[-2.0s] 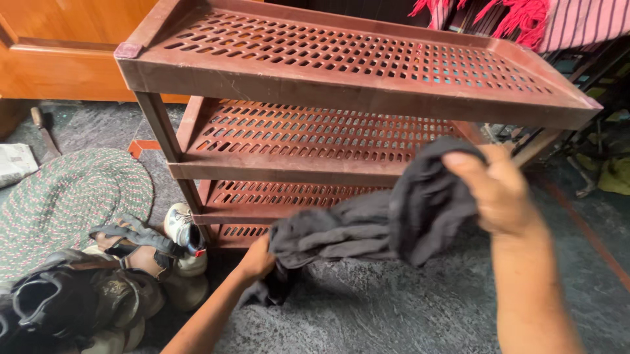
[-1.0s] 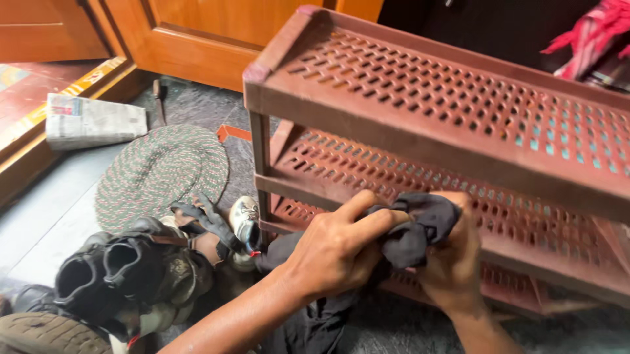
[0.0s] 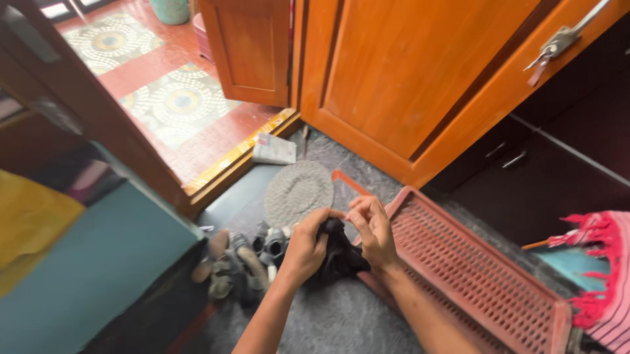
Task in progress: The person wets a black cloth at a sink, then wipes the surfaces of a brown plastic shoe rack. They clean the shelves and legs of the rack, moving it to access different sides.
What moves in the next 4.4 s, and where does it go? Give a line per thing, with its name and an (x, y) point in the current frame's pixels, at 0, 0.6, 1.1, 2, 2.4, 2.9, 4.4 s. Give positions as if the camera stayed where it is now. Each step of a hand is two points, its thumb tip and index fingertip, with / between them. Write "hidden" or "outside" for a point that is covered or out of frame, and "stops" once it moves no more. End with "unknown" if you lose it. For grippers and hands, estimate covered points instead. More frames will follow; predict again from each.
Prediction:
black cloth: (338, 254) (232, 141) (199, 55) outside outside outside outside
left hand: (327, 232)/(340, 214) (227, 97)/(235, 92) (202, 28)/outside outside outside outside outside
right hand: (349, 212)/(347, 205) (245, 109)/(247, 100) (211, 10)/(194, 9) outside outside outside outside

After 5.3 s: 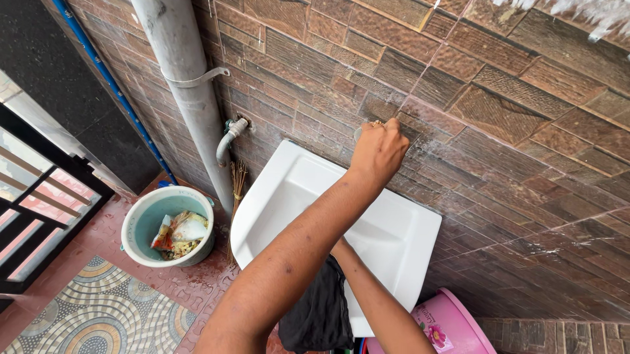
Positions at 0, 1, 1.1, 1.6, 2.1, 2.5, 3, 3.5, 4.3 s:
black cloth: (319, 310) (328, 306) (331, 304) (340, 309) (327, 320) (330, 323) (366, 323) outside hidden
left hand: (393, 147)/(385, 150) (342, 188)/(346, 164) (326, 214)/(324, 201) (345, 275)/(339, 256) (402, 314)/(378, 284) (389, 312)/(371, 279) (353, 321)/(355, 280) outside unknown
right hand: (308, 224)/(315, 213) (336, 217)/(349, 236) (336, 215)/(346, 229) (339, 205)/(349, 230) (336, 214)/(349, 227) (337, 220)/(349, 236) (361, 231)/(356, 247) outside unknown

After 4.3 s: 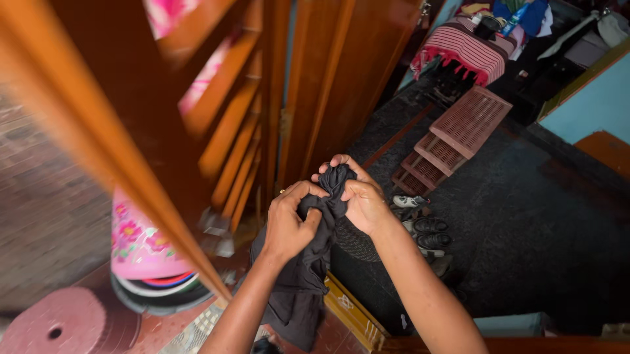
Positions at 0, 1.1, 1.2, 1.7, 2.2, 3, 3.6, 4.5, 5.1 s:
black cloth: (310, 246) (463, 86) (474, 82) (504, 79) (545, 77) (602, 53) (582, 56) (570, 82) (492, 132)
left hand: (311, 210)/(321, 195) (462, 77)/(462, 68) (472, 78)/(469, 70) (520, 73)/(517, 52) (561, 72)/(558, 50) (619, 56)/(612, 34) (629, 29)/(620, 10) (571, 78)/(570, 72) (477, 127)/(465, 124)
right hand: (345, 196)/(335, 165) (471, 71)/(459, 55) (476, 66)/(463, 52) (484, 56)/(465, 53) (535, 54)/(514, 52) (586, 35)/(569, 37) (576, 22)/(562, 26) (556, 72)/(546, 76) (488, 107)/(481, 107)

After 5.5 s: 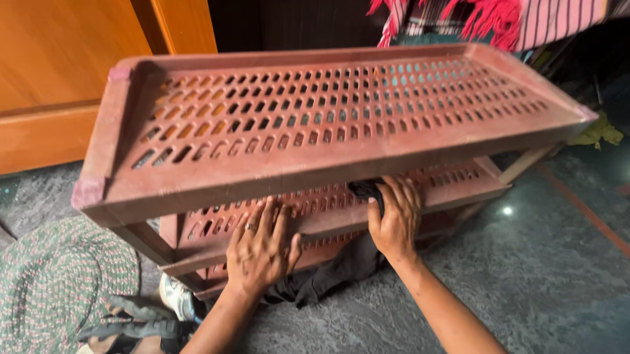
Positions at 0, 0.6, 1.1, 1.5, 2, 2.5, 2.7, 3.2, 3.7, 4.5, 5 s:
black cloth: (340, 264) (365, 248) (301, 266) (297, 261) (261, 267) (265, 253) (274, 254) (270, 254) (269, 254) (260, 251) (257, 312)
left hand: (294, 233)/(283, 203) (240, 231)/(230, 224) (236, 238)/(225, 228) (159, 239)/(152, 221) (141, 261)/(143, 228) (158, 258)/(158, 228) (163, 260)/(167, 233) (160, 265)/(163, 238) (152, 267)/(150, 237) (153, 268)/(151, 239) (151, 271)/(157, 237)
right hand: (371, 203)/(376, 185) (410, 175)/(409, 163) (255, 205)/(248, 200) (258, 196)/(248, 185) (202, 204)/(205, 200) (238, 164)/(209, 153) (241, 133)/(224, 112) (225, 136)/(214, 119) (236, 129)/(227, 113) (208, 134)/(209, 119) (187, 256)/(179, 220)

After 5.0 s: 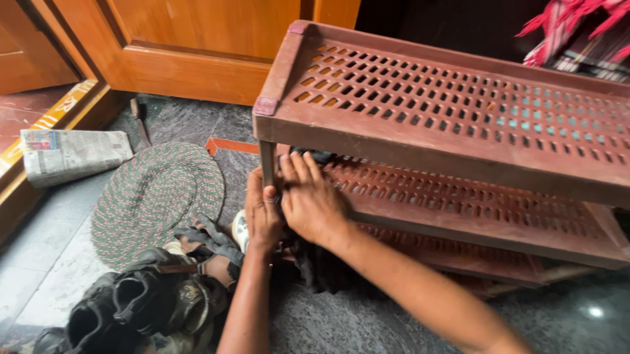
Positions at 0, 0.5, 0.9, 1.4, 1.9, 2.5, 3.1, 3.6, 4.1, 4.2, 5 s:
black cloth: (323, 258) (369, 240) (392, 236) (429, 243) (388, 254) (412, 253) (471, 244) (477, 247) (510, 249) (498, 255) (539, 267)
left hand: (272, 187)/(274, 167) (270, 181)/(266, 164) (360, 186)/(363, 176) (360, 166)/(354, 162) (367, 171)/(362, 156) (359, 177)/(351, 159) (397, 171)/(390, 148) (427, 179)/(411, 154) (410, 161)/(390, 146) (419, 161)/(398, 141) (398, 159)/(390, 158)
right hand: (285, 193)/(287, 163) (397, 223)/(410, 201) (389, 149)/(395, 141) (489, 203)/(495, 183) (413, 195)/(416, 187) (446, 167)/(453, 161) (485, 147)/(487, 147) (472, 136)/(471, 132) (519, 140)/(519, 138) (497, 136)/(498, 133) (548, 136)/(549, 131)

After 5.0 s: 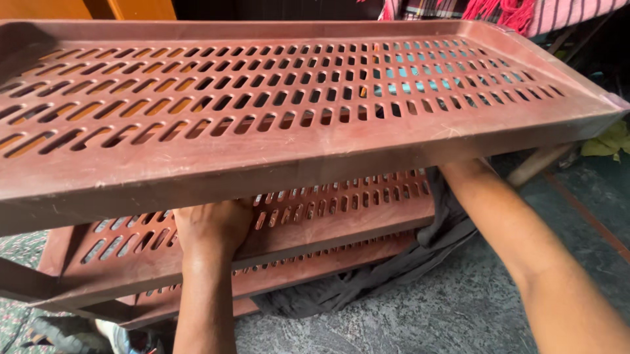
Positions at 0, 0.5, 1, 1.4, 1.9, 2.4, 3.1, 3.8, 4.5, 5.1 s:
black cloth: (433, 236) (433, 237) (421, 250) (427, 247) (420, 237) (435, 227) (424, 255) (442, 231) (355, 251) (313, 244)
left hand: (239, 186)/(235, 185) (239, 188)/(236, 187) (260, 184)/(242, 174) (251, 182)/(236, 176) (366, 185)/(352, 162) (371, 187)/(356, 165) (372, 189)/(350, 150) (315, 189)/(288, 166) (229, 200)/(218, 177) (233, 193)/(211, 164)
right hand: (401, 109)/(403, 104) (394, 118)/(396, 113) (354, 152)/(353, 145) (387, 123)/(389, 117) (395, 144)/(397, 134) (426, 134)/(429, 133) (420, 177)/(419, 155) (440, 163)/(450, 149) (361, 188)/(354, 167) (270, 148)/(265, 139)

